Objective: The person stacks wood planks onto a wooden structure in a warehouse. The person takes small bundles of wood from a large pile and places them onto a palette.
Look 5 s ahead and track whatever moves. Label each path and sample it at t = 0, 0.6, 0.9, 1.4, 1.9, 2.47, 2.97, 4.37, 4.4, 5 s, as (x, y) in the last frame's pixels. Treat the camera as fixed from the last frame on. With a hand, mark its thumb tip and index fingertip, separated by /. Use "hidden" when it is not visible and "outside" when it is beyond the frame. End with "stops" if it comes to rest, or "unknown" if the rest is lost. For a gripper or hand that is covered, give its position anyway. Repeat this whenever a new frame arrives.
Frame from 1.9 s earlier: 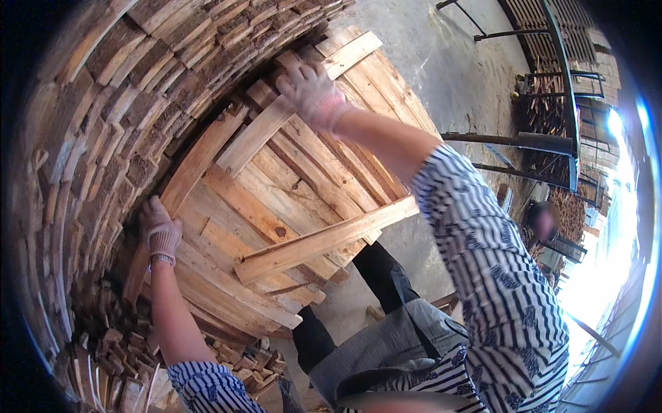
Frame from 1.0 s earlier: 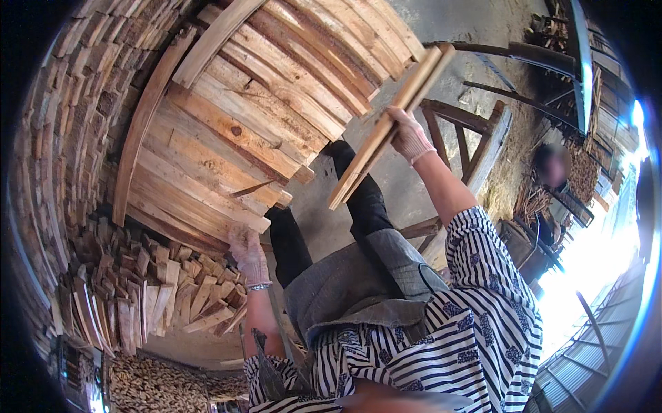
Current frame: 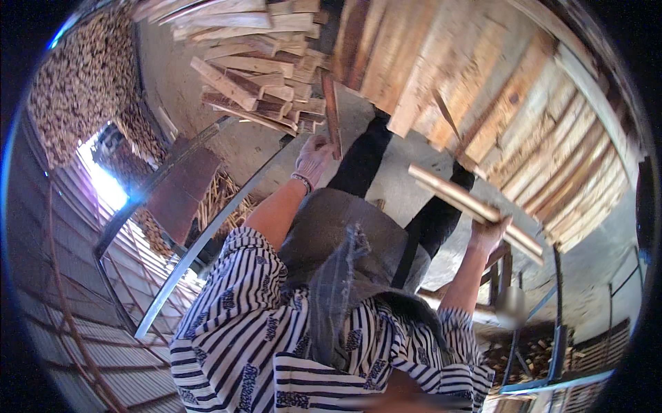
pair of light wooden planks: (478, 212) (480, 164) (460, 124) (497, 117) (554, 191) (553, 174) (551, 227) (537, 200) stops
pair of light wooden planks: (224, 84) (202, 81) (206, 83) (256, 113) (407, 130) (420, 108) (419, 108) (392, 107) stops
left hand: (327, 144)/(324, 137) (250, 80)/(236, 103) (252, 86)/(254, 89) (316, 176)/(323, 148) (367, 103)/(381, 87) (354, 77)/(368, 60) (400, 101)/(413, 86) (363, 104)/(377, 80) (363, 105)/(377, 80) (358, 107)/(375, 80)
right hand: (513, 215)/(502, 205) (476, 149)/(487, 154) (447, 117)/(464, 111) (473, 129)/(503, 108) (541, 187)/(565, 182) (540, 200)/(561, 191) (554, 238)/(563, 227) (543, 200)/(547, 190) (543, 201)/(548, 189) (542, 210)/(549, 189)

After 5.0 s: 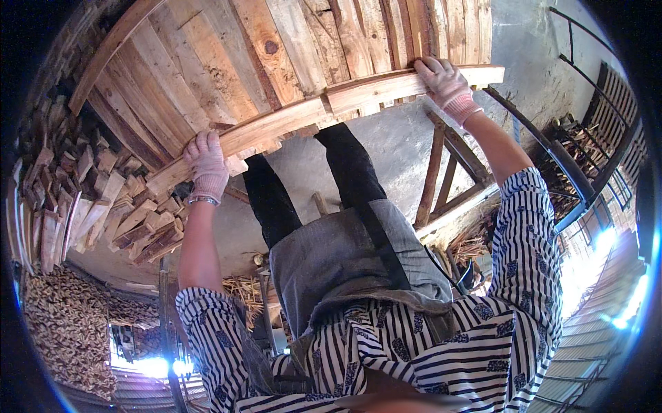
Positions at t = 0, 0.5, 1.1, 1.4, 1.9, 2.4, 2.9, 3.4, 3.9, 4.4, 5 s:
pair of light wooden planks: (418, 83) (419, 84) (406, 75) stops
pair of light wooden planks: (238, 139) (239, 140) (208, 142) (199, 143) stops
dark-edged wooden planks: hidden hidden hidden hidden (166, 240) (155, 244) (175, 234) (194, 224) (187, 241) (198, 258) (199, 287)
dark bark-covered plank: hidden hidden hidden hidden (154, 238) (147, 243) (164, 232) (177, 219) (170, 238) (177, 251) (178, 288)
left hand: (222, 157)/(212, 130) (229, 150)/(220, 128) (238, 141)/(217, 119) (175, 211)/(167, 215) (160, 237)/(177, 228) (159, 237)/(164, 227) (179, 236)/(185, 221) (197, 227)/(203, 209) (187, 253)/(192, 226) (192, 262)/(197, 237) (196, 289)/(194, 260)
right hand: (430, 84)/(418, 62) (432, 84)/(419, 63) (347, 150)/(341, 122) (238, 220)/(240, 201) (194, 173)/(180, 174) (170, 215)/(172, 194) (205, 211)/(206, 182) (171, 195)/(173, 165) (162, 221)/(172, 203) (163, 242)/(172, 219) (164, 289)/(163, 239)

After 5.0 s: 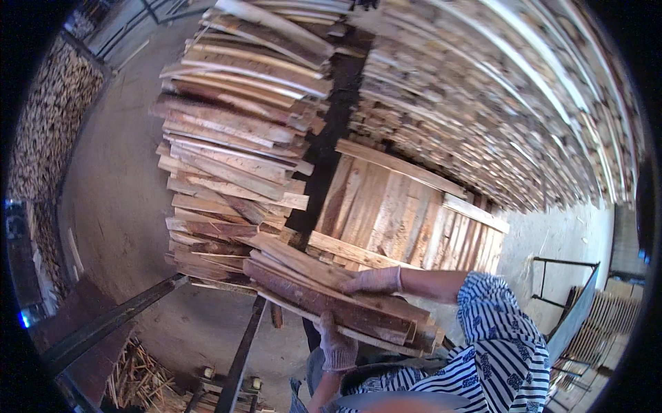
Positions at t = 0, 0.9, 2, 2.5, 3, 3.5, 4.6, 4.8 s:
dark-edged wooden planks: (326, 320) (399, 293) (359, 219) (348, 208) (343, 201) (344, 200) (333, 202) (331, 200)
smooth light wooden plank: hidden hidden (416, 217) (406, 202) (390, 216) (387, 190) (349, 210) (345, 212)
dark bark-covered plank: (331, 301) (411, 271) (404, 213) (397, 210) (409, 219) (394, 218) (367, 209) (363, 208)
left hand: (330, 317)/(330, 304) (399, 256)/(412, 257) (373, 226)/(347, 204) (361, 222)/(342, 195) (353, 218)/(340, 186) (356, 208)/(331, 194) (346, 211)/(321, 198) (340, 204)/(317, 195)
right hand: (339, 288)/(331, 270) (417, 251)/(406, 252) (412, 243)/(434, 225) (390, 227)/(420, 211) (404, 230)/(415, 220) (393, 226)/(403, 221) (367, 205)/(380, 205) (361, 203)/(375, 203)

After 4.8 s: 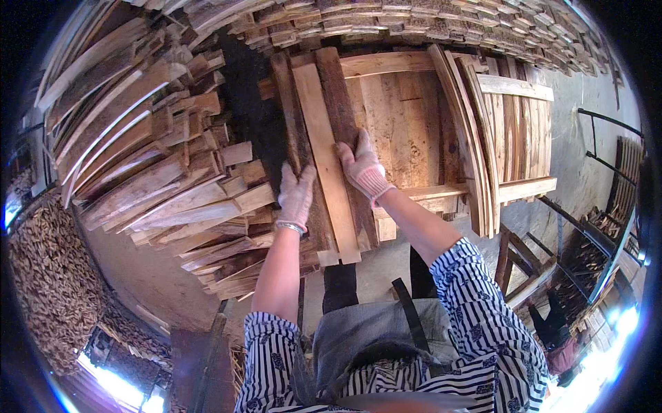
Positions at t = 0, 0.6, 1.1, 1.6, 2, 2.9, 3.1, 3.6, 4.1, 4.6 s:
pair of light wooden planks: (398, 201) (398, 201) (398, 201) (398, 201) (397, 207) (391, 196) (385, 201) (383, 193) (375, 203) (384, 205)
dark-edged wooden planks: (300, 155) (287, 161) (286, 157) (282, 157) (281, 164) (278, 151) (280, 159) (289, 160) (283, 154) (295, 136)
smooth light wooden plank: (325, 160) (313, 168) (309, 161) (308, 161) (309, 168) (302, 156) (306, 157) (311, 159) (306, 156) (317, 149)
dark bark-covered plank: (346, 139) (337, 154) (331, 146) (330, 149) (335, 161) (326, 142) (327, 142) (339, 148) (330, 141) (341, 138)
pale narrow wooden plank: (463, 134) (463, 134) (463, 134) (463, 134) (463, 134) (463, 134) (463, 134) (463, 134) (463, 134) (457, 119)
left hand: (309, 163)/(280, 159) (298, 152)/(278, 153) (302, 159)/(274, 159) (291, 256)/(312, 243) (294, 245)/(312, 227) (297, 240)/(318, 224) (296, 239)/(318, 223) (300, 237)/(316, 224) (304, 232)/(323, 221) (335, 169)/(278, 168)
right hand: (337, 142)/(360, 124) (320, 137)/(344, 118) (338, 163)/(354, 138) (393, 194)/(384, 181) (380, 195)/(376, 182) (387, 195)/(382, 180) (385, 199)/(377, 183) (363, 201)/(360, 185) (372, 211)/(367, 199) (457, 147)/(486, 115)

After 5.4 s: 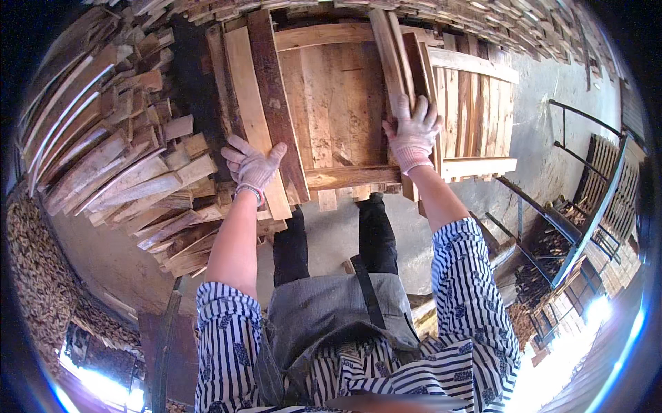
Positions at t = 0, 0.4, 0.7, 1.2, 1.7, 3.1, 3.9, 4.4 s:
pale narrow wooden plank: (396, 93) (407, 92) (347, 99) (291, 114) (294, 125) stops
brown bark-covered planks: (424, 93) (424, 93) (424, 93) (424, 93) (419, 108) (310, 107) (334, 102) (318, 128)
left hand: (282, 141)/(225, 135) (284, 145)/(228, 138) (284, 145)/(228, 136) (265, 143)/(211, 136) (264, 143)/(211, 137) (252, 162)/(241, 156) (245, 177)/(234, 175) (233, 246)/(230, 251)
right hand: (394, 122)/(408, 91) (400, 127)/(421, 88) (337, 134)/(367, 96) (289, 132)/(310, 109) (406, 135)/(437, 110) (305, 129)/(338, 97) (350, 94)/(373, 79) (311, 206)/(316, 200)

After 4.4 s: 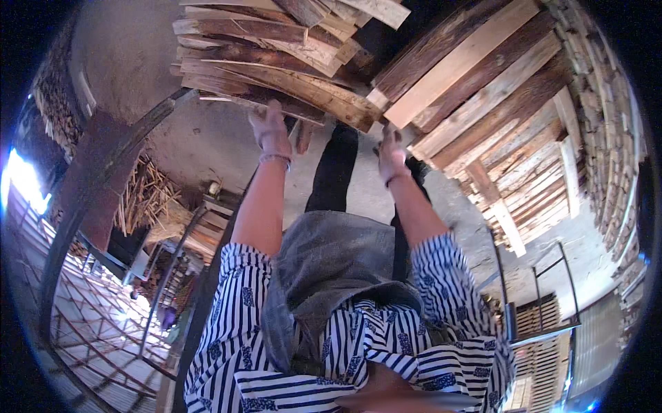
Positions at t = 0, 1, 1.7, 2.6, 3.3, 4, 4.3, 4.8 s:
bundle of bark-covered wood slabs: (264, 98) (279, 62) (252, 97) (464, 359) hidden (592, 301) (587, 259) (584, 248)
pale split wooden planks: hidden hidden hidden (247, 132) (504, 56) (519, 146) (510, 122) (495, 83)
left hand: (278, 104)/(263, 105) (257, 83)/(274, 82) (226, 100)/(247, 97) (333, 177)/(334, 146) (504, 183)/(519, 132) (537, 183)/(526, 155) (520, 153)/(519, 113) (509, 107)/(517, 71)
right hand: (378, 137)/(382, 135) (299, 121)/(317, 106) (243, 109)/(266, 96) (395, 256)/(416, 182) (471, 145)/(519, 103) (536, 212)/(545, 211) (521, 189)/(546, 201) (522, 177)/(536, 189)

